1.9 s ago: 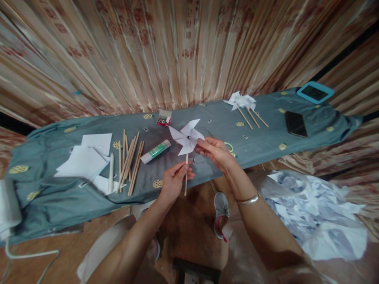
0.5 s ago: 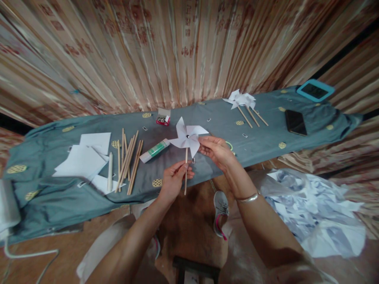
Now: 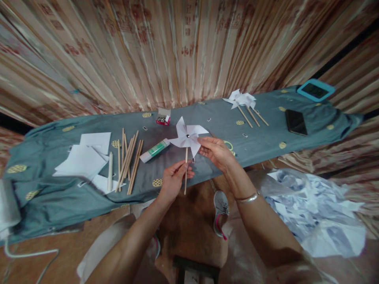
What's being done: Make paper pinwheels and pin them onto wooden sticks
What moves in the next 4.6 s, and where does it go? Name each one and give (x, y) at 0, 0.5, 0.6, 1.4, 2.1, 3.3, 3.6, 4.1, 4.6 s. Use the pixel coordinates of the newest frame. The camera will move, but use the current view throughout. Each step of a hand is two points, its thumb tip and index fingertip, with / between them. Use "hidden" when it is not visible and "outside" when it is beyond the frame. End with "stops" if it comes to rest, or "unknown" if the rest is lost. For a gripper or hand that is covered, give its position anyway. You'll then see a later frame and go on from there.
right hand: (196, 139)/(198, 142) (194, 142)/(197, 143) (195, 141)/(196, 142) (196, 141)/(196, 141) (192, 144)/(191, 139) (200, 136)/(202, 139) (196, 140)/(198, 143) (191, 145)/(195, 149) (187, 148)/(190, 154)

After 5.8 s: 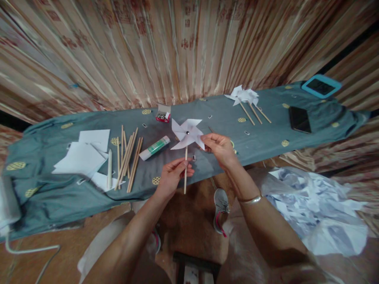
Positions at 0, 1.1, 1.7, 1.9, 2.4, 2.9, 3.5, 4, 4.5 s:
white paper pinwheel on a wooden stick: (187, 141) (185, 139) (183, 135) (178, 131) (166, 122) (182, 118) (234, 100) (234, 100) hidden
left hand: (192, 161)/(191, 160) (192, 159)/(190, 159) (191, 155)/(190, 154) (187, 151)/(187, 150) (177, 143)/(176, 143) (181, 147)/(180, 144) (194, 157)/(193, 154) stops
right hand: (198, 136)/(201, 142) (188, 144)/(193, 152) (186, 146)/(190, 154) (185, 149)/(190, 158) (172, 171)/(179, 172) (186, 164)/(191, 169) (244, 125)/(245, 126) (241, 119)/(248, 116) unknown

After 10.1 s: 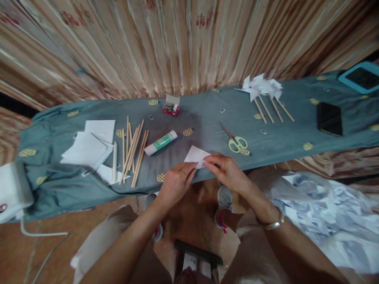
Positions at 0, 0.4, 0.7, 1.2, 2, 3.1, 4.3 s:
left hand: (195, 170)/(198, 165) (190, 165)/(192, 158) (187, 165)/(189, 159) (194, 177)/(202, 162) (196, 178)/(199, 163) (179, 182)/(184, 167) (189, 173)/(200, 158)
right hand: (205, 164)/(201, 166) (201, 154)/(199, 157) (198, 152)/(196, 155) (198, 150)/(197, 154) (198, 149)/(197, 153) (213, 153)/(212, 146) (206, 164)/(204, 166)

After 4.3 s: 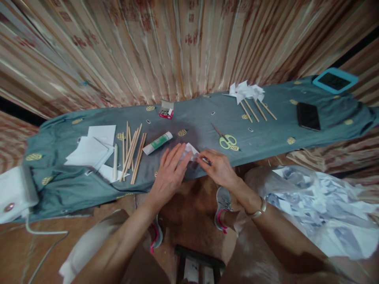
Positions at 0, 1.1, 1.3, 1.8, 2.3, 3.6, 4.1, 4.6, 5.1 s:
left hand: (183, 167)/(192, 152) (188, 167)/(190, 166) (183, 163)/(185, 164) (181, 164)/(183, 156) (178, 163)/(179, 153) unknown
right hand: (198, 159)/(197, 162) (202, 162)/(198, 163) (199, 157)/(196, 160) (196, 156)/(195, 159) (193, 156)/(193, 158) (192, 154)/(192, 158) (192, 153)/(191, 158) (191, 158)/(192, 154) (204, 157)/(201, 153)

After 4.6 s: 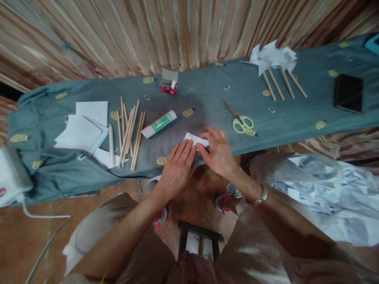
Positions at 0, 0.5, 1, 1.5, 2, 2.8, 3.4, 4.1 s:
square sheet of white paper: (194, 142) (194, 144) (195, 142) (194, 141) (199, 141) (186, 130) (175, 118) (175, 117)
scissors with light green handles: (239, 119) (239, 119) (239, 119) (239, 119) (239, 119) (233, 120) (219, 140) (209, 156)
left hand: (192, 164)/(197, 147) (178, 168)/(184, 152) (168, 177)/(172, 158) (174, 160)/(168, 140) (197, 145)/(192, 156) (178, 133)/(176, 142) (171, 121)/(171, 126) (172, 120)/(172, 124)
right hand: (198, 143)/(198, 139) (212, 142)/(210, 137) (217, 139)/(209, 136) (213, 144)/(207, 142) (219, 142)/(212, 140) (236, 127)/(236, 124) (223, 148)/(217, 143) (209, 164)/(200, 155)

